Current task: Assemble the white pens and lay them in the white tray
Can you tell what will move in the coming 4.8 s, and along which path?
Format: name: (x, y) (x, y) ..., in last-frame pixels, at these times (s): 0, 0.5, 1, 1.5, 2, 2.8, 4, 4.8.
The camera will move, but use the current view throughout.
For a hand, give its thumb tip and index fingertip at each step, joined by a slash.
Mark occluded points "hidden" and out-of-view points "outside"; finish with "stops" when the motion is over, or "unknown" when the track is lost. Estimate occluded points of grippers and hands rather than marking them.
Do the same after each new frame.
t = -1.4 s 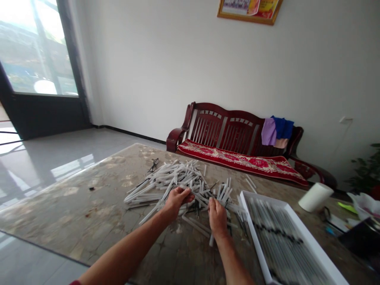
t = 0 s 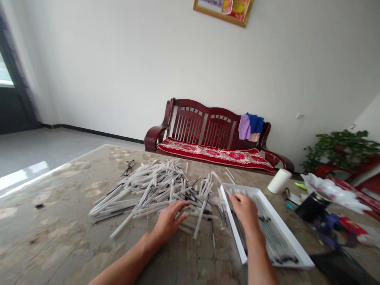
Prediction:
thin pen refill: hidden hidden hidden hidden hidden (196, 206) (197, 197) (208, 191)
left hand: (190, 214)/(193, 206) (198, 232)/(207, 221) (181, 204)/(188, 202) (176, 201)/(182, 203) (182, 209)/(185, 213) (177, 192)/(178, 197) (176, 191)/(175, 194) (176, 190)/(175, 194)
right hand: (230, 196)/(229, 203) (215, 208)/(216, 198) (194, 197)/(199, 188) (211, 193)/(207, 185) (207, 194)/(204, 195) (200, 194)/(196, 191) (199, 208)/(195, 206) (202, 191)/(203, 193)

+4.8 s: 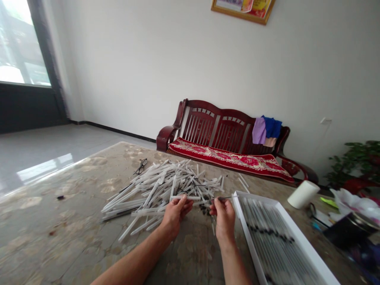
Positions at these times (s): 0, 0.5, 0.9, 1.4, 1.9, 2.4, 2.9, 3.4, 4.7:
white pen barrel: (185, 198) (189, 200) (185, 195) (188, 196) (188, 197) (190, 197) (191, 201) stops
thin pen refill: (222, 199) (214, 202) hidden hidden hidden hidden hidden hidden hidden
small black pen tip: hidden hidden (201, 207) (208, 201) (207, 200) (206, 199) hidden hidden hidden
right hand: (216, 198)/(217, 200) (206, 200)/(206, 200) (202, 209)/(199, 208) (211, 199)/(209, 200) (206, 200)/(206, 199) (206, 201)/(205, 198) (205, 201)/(203, 206) (205, 203)/(202, 212) (205, 204)/(202, 213)

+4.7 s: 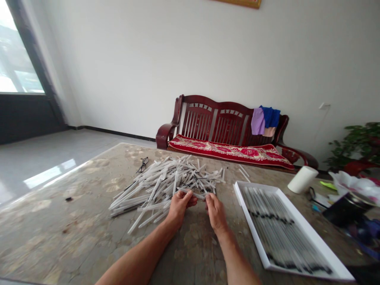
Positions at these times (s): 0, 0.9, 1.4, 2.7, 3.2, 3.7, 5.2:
white pen barrel: (195, 195) (196, 193) (194, 191) (203, 203) (198, 198) (203, 200) (207, 211)
left hand: (195, 191)/(192, 194) (187, 186)/(187, 191) (194, 193)/(194, 185) (205, 218)/(206, 219) (200, 210)/(201, 211) (197, 202)/(198, 202) (204, 211)/(204, 211)
right hand: (207, 195)/(204, 204) (218, 191)/(210, 198) (223, 197)/(219, 194) (219, 197)/(217, 193) (219, 194)/(218, 195) (216, 203)/(211, 200) (212, 214)/(208, 214)

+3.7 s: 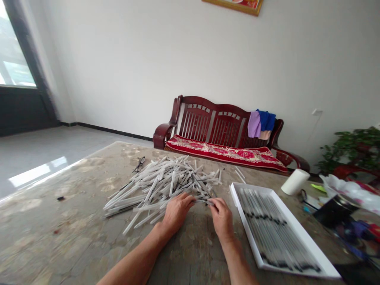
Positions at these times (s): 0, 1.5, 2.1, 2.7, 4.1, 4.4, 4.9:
white pen barrel: (199, 201) (203, 212) (258, 211) hidden hidden hidden hidden
white pen barrel: hidden hidden hidden hidden (187, 194) (188, 197) (179, 189)
thin pen refill: hidden hidden hidden hidden (197, 183) (210, 185) (211, 190)
left hand: (193, 202)/(195, 202) (200, 212)/(200, 212) (196, 205)/(201, 201) (196, 211)/(195, 219) (190, 194)/(190, 187) (191, 195)/(194, 191) (184, 186)/(186, 186)
right hand: (212, 204)/(208, 201) (208, 215)/(204, 215) (251, 207)/(248, 210) (223, 198)/(219, 197) (200, 191)/(197, 189) (215, 187)/(212, 186) (225, 194)/(223, 195)

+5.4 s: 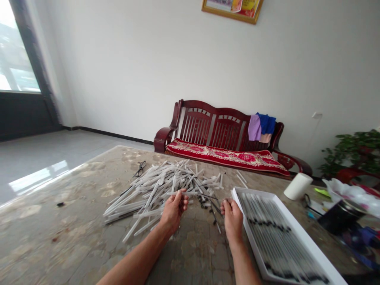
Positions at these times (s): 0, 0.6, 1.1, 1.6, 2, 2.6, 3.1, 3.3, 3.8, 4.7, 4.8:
white pen barrel: (181, 193) (185, 195) (194, 204) (192, 202) (192, 201) (191, 201) (192, 201) (192, 202) stops
small black pen tip: hidden hidden hidden (210, 209) (209, 202) (205, 202) (204, 203) hidden hidden hidden hidden
left hand: (184, 189)/(185, 191) (189, 192)/(190, 195) (198, 201)/(198, 205) (194, 199)/(192, 200) (194, 198)/(193, 200) (194, 199)/(193, 199) (194, 199)/(193, 200) (196, 200)/(193, 201) stops
right hand: (224, 200)/(222, 202) (219, 200)/(218, 202) (210, 206)/(208, 205) (213, 211)/(209, 212) (211, 201)/(208, 200) (205, 202)/(205, 200) (205, 202)/(203, 201) (205, 202)/(203, 207) (205, 203)/(203, 213) stops

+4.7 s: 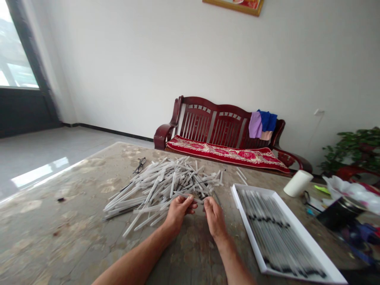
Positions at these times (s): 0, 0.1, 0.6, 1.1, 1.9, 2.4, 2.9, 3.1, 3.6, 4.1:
white pen barrel: (192, 199) (193, 200) (193, 201) (191, 196) (199, 198) (190, 193) (199, 198) stops
left hand: (196, 197)/(193, 199) (196, 197)/(194, 200) (197, 198)/(194, 200) (190, 191)/(190, 198) (192, 201)/(196, 199) (191, 195)/(194, 196) (192, 202)/(196, 200) stops
right hand: (205, 199)/(203, 209) (205, 199)/(203, 210) (204, 200)/(201, 212) (212, 196)/(207, 200) (211, 199)/(209, 196) stops

